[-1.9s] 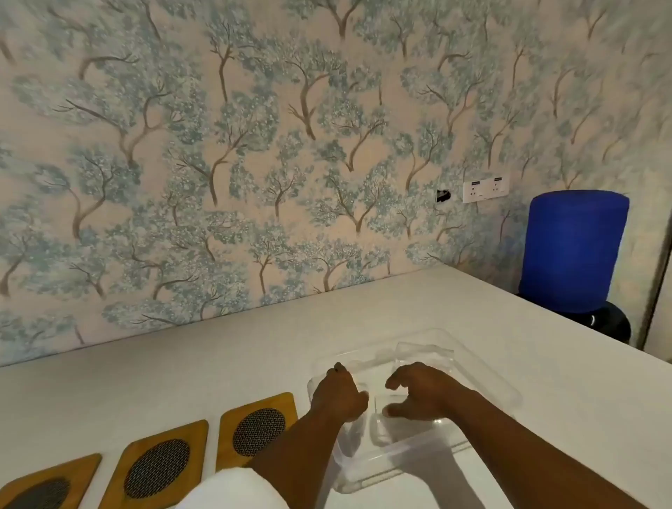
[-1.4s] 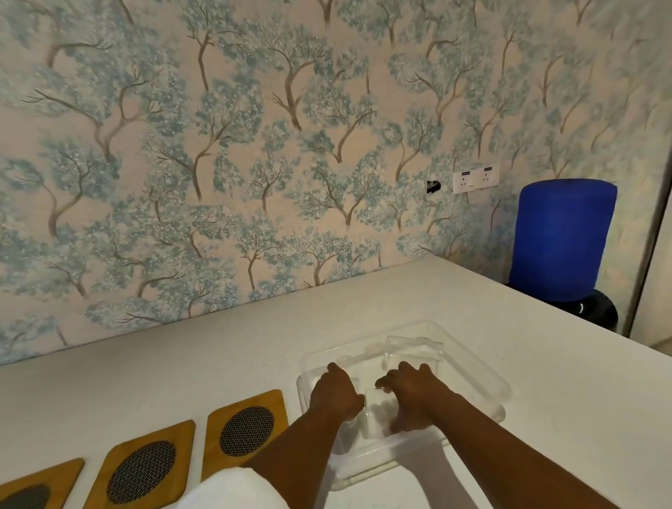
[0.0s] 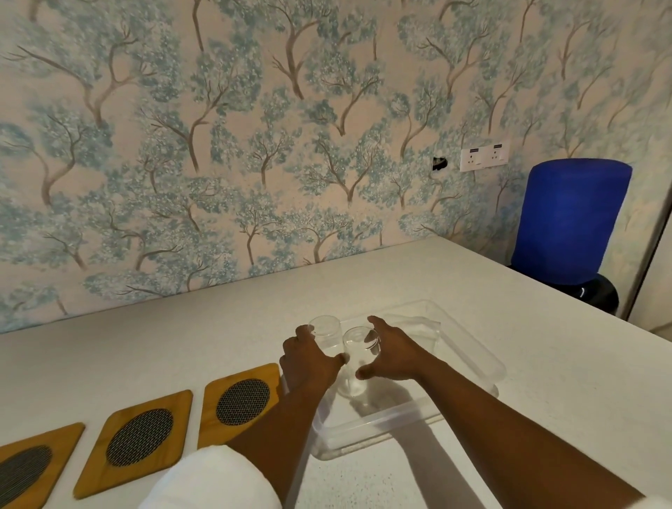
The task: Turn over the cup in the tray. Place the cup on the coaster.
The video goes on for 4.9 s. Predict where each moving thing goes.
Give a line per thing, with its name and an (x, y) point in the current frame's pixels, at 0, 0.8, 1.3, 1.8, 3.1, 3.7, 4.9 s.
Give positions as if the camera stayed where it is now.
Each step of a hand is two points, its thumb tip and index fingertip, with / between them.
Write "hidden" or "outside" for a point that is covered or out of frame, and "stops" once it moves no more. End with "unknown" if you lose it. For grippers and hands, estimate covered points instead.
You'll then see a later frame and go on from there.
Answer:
clear glass cup: (358, 360) (362, 363) (362, 363) (362, 363) (358, 361) (318, 341) (53, 412)
clear glass cup: (415, 332) (415, 332) (397, 330) (384, 324) stops
left hand: (350, 351)/(310, 328) (327, 386)/(297, 343) (326, 390)/(301, 350) (327, 387)/(297, 346) (305, 366)/(299, 354) (186, 435)/(185, 422) outside/(56, 502)
right hand: (356, 376)/(369, 317) (409, 351)/(407, 315) (392, 342)/(399, 319) (368, 345)/(395, 314) (340, 371)/(366, 343) (289, 344)/(323, 328) outside/(71, 378)

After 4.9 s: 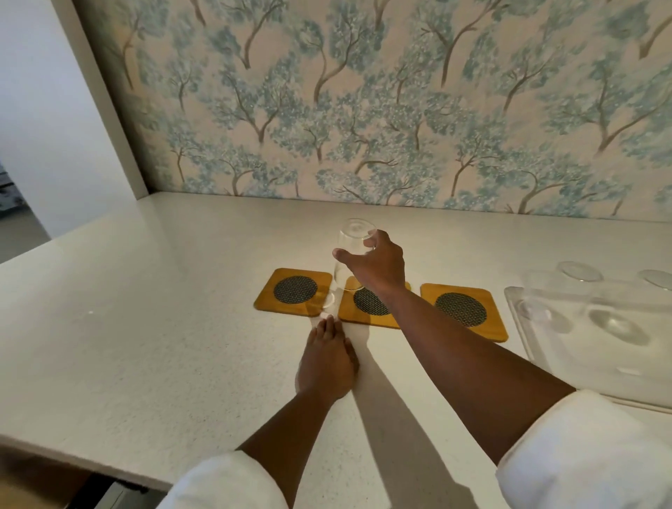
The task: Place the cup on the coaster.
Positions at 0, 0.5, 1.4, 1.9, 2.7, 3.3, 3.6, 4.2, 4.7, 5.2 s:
clear glass cup: (353, 255) (310, 258) (292, 268) stops
clear glass cup: (562, 293) (562, 293) (562, 293) (562, 293) (562, 293) (562, 293) (562, 293) (576, 283) (494, 244) (413, 257)
left hand: (347, 335)/(335, 315) (345, 332)/(336, 309) (349, 334)/(341, 311) (351, 336)/(338, 317) (447, 361)/(429, 335) (461, 368)/(443, 338) (461, 367)/(444, 337) (464, 367)/(444, 335) (461, 365)/(442, 335) (456, 364)/(439, 333)
right hand: (334, 247)/(365, 236) (292, 255)/(322, 240) (278, 263)/(313, 240) (345, 256)/(378, 239) (482, 273)/(514, 268) (549, 289)/(608, 296) (543, 288)/(606, 290) (561, 272)/(609, 274) (481, 232)/(514, 223) (401, 250)/(425, 245)

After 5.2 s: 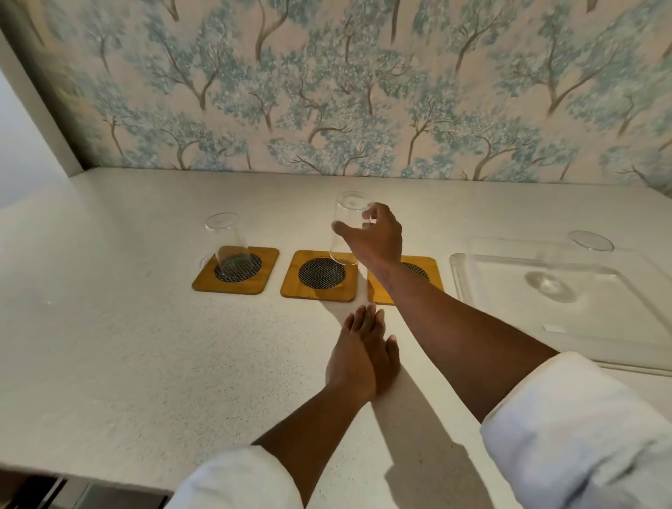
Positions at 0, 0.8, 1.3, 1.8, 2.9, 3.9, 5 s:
clear glass cup: (350, 228) (323, 251) stops
clear glass cup: (570, 264) (570, 264) (570, 264) (570, 264) (570, 264) (561, 249) (414, 245)
left hand: (392, 333)/(379, 303) (395, 338)/(387, 307) (393, 333)/(384, 307) (393, 331)/(383, 307) (458, 342)/(450, 315) (459, 342)/(451, 313) (453, 338)/(444, 309)
right hand: (334, 222)/(362, 215) (307, 250)/(334, 234) (314, 245)/(353, 224) (398, 231)/(430, 226) (541, 265)/(603, 270) (542, 239)/(585, 241) (401, 245)/(425, 236)

